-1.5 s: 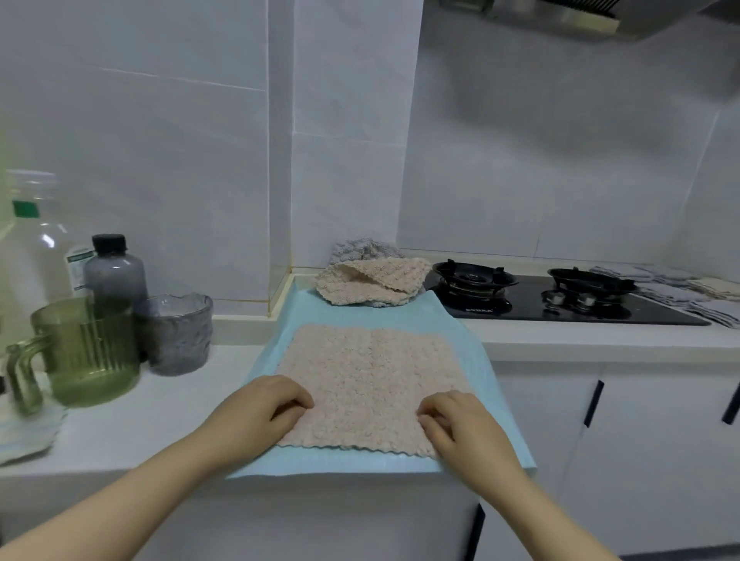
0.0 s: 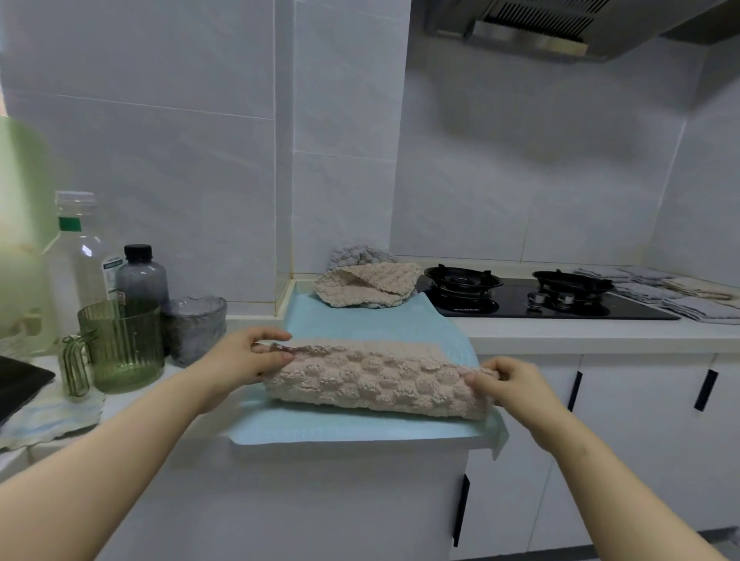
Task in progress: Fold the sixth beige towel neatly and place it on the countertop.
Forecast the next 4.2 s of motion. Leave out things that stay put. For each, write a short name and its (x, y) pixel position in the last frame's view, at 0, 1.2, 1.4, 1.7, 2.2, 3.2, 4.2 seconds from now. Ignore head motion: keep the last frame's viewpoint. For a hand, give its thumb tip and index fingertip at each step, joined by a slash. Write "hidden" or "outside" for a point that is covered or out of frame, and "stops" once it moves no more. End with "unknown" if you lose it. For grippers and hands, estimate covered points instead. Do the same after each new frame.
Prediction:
beige textured towel: (376, 379) (368, 375) (365, 369) (370, 358) (365, 353) (373, 350) (343, 346)
left hand: (294, 359)/(296, 340) (311, 333)/(305, 329) (317, 320)/(311, 323) (316, 305)/(311, 308) (306, 309)/(304, 311) (344, 318)/(346, 303) (329, 310)/(321, 301)
right hand: (463, 378)/(469, 384) (431, 340)/(431, 343) (429, 338)/(427, 341) (434, 321)/(432, 324) (430, 317)/(429, 322) (423, 332)/(434, 308) (363, 284)/(361, 289)

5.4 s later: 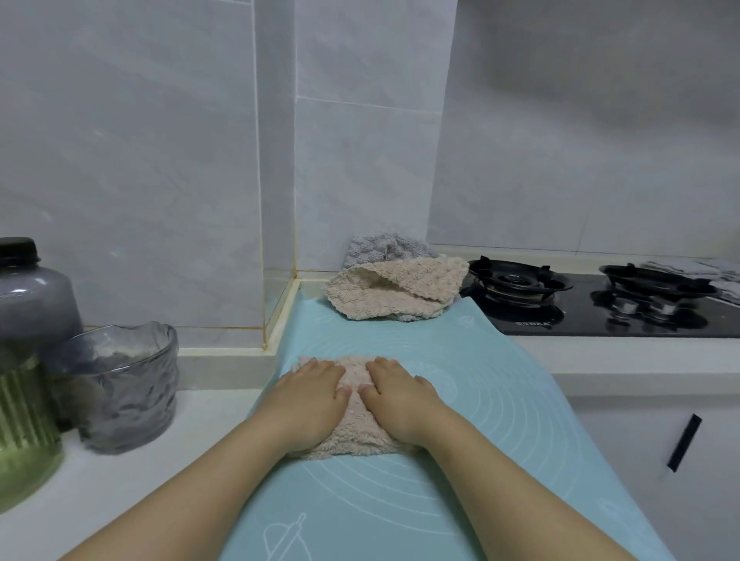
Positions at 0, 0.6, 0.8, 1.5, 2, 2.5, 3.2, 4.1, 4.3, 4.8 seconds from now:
beige textured towel: (355, 416) (364, 405) (358, 391) (362, 390) (365, 392) (359, 352) (644, 376) outside outside outside
left hand: (347, 379)/(346, 357) (350, 379)/(336, 334) (363, 384)/(344, 325) (330, 365)/(346, 355) (341, 384)/(347, 352) (356, 384)/(350, 360) (587, 376)/(570, 341) outside outside outside
right hand: (362, 379)/(366, 355) (362, 378)/(388, 372) (355, 371)/(372, 357) (384, 366)/(395, 318) (378, 368)/(390, 330) (382, 387)/(401, 341) (653, 400)/(624, 389) outside outside outside

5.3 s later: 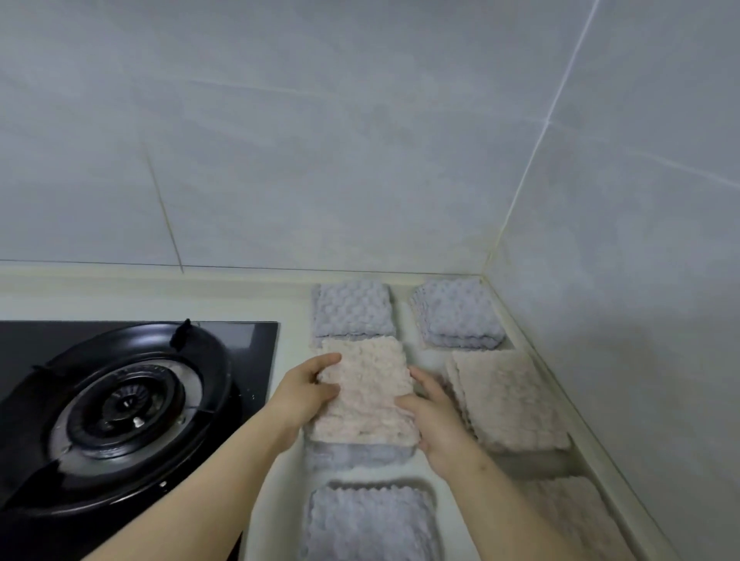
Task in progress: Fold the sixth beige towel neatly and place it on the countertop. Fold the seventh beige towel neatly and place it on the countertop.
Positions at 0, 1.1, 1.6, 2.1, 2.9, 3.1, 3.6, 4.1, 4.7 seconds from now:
left hand: (334, 387)/(340, 358) (336, 397)/(322, 368) outside unknown
right hand: (394, 398)/(402, 364) (391, 401)/(399, 364) outside unknown

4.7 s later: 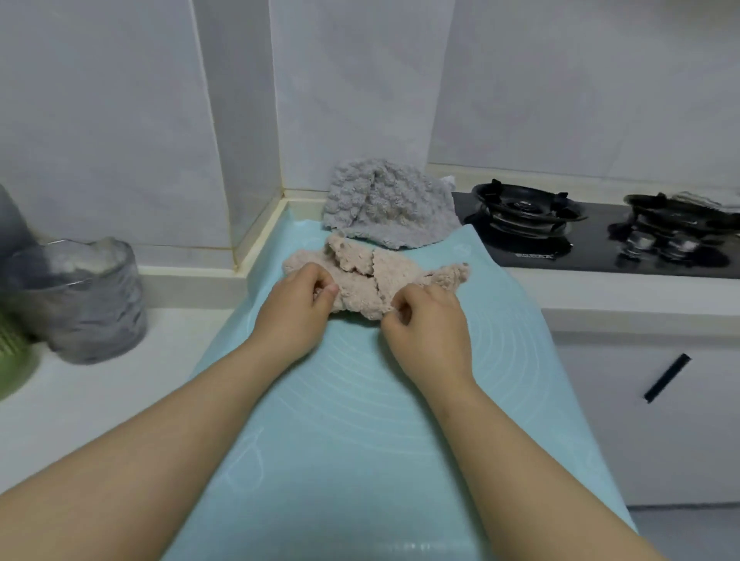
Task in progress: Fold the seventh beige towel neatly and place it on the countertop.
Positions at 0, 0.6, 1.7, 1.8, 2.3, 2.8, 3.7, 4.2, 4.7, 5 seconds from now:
beige textured towel: (370, 279) (362, 293) (381, 298) (376, 295) (381, 306) (380, 305) (376, 289) (371, 282) (365, 282) (361, 287)
left hand: (333, 280)/(330, 287) (336, 290)/(322, 271) (326, 256)/(325, 252) (321, 226)/(321, 239) (306, 267)/(302, 217) (307, 276)/(306, 224) (312, 298)/(326, 273) (337, 286)/(318, 293) (328, 263)/(330, 270) (307, 248)/(309, 264)
right hand: (393, 307)/(393, 310) (387, 280)/(415, 289) (428, 248)/(432, 271) (444, 233)/(440, 255) (468, 268)/(462, 270) (468, 269)/(467, 261) (373, 319)/(366, 301) (406, 278)/(400, 275) (388, 282)/(402, 261) (454, 287)/(445, 265)

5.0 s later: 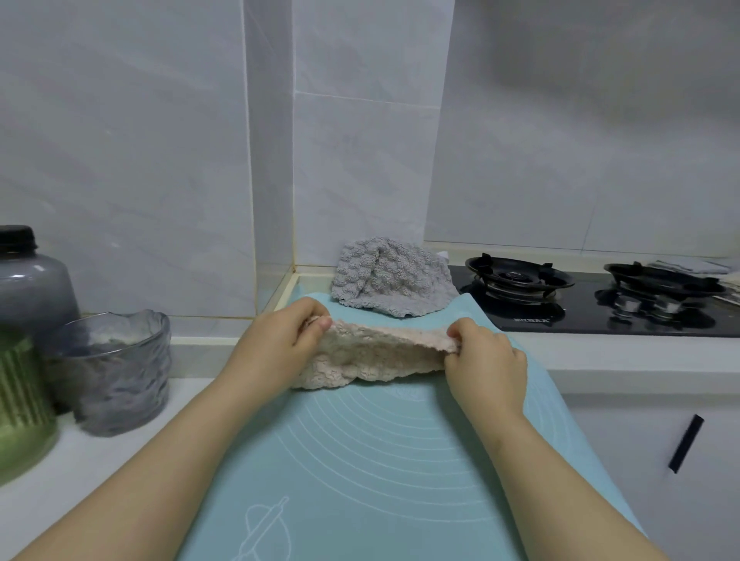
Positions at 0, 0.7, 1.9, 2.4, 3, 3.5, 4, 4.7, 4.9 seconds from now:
beige textured towel: (372, 353) (407, 431) (393, 412) (388, 421) (392, 393) (383, 399) (389, 391) (386, 386) (353, 381)
left hand: (329, 314)/(331, 328) (295, 467)/(311, 452) (289, 339)/(303, 342) (311, 363)/(312, 357) (304, 331)/(309, 331) (301, 348)/(309, 329) (312, 352)/(324, 337) (339, 332)/(343, 328) (301, 298)/(313, 314)
right hand: (463, 348)/(452, 329) (548, 467)/(517, 453) (494, 363)/(485, 367) (471, 375)/(480, 362) (470, 324)/(488, 330) (458, 357)/(471, 337) (467, 358)/(484, 330) (454, 308)/(458, 279) (360, 292)/(364, 269)

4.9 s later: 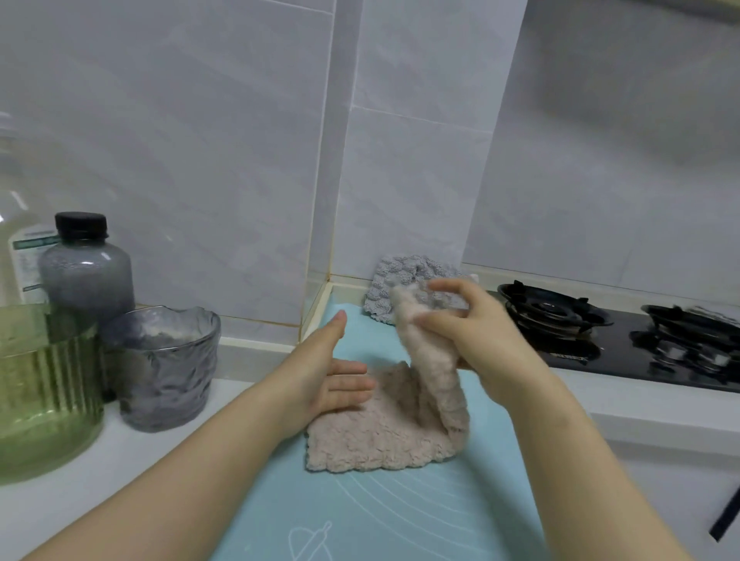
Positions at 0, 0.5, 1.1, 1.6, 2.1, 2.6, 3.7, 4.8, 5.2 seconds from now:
beige textured towel: (399, 405) (377, 408) (368, 416) (369, 416) (380, 406) (413, 418) (409, 409) outside outside
left hand: (349, 312)/(357, 328) (355, 377)/(364, 359) (365, 392)/(364, 356) (349, 392)/(343, 388) (360, 396)/(346, 380) (380, 392)/(385, 385) (382, 407)/(380, 380) outside outside
right hand: (414, 312)/(418, 288) (399, 366)/(405, 366) (381, 382)/(369, 354) (373, 396)/(363, 369) (395, 390)/(411, 388) (455, 380)/(468, 340) (441, 413)/(454, 397) outside outside

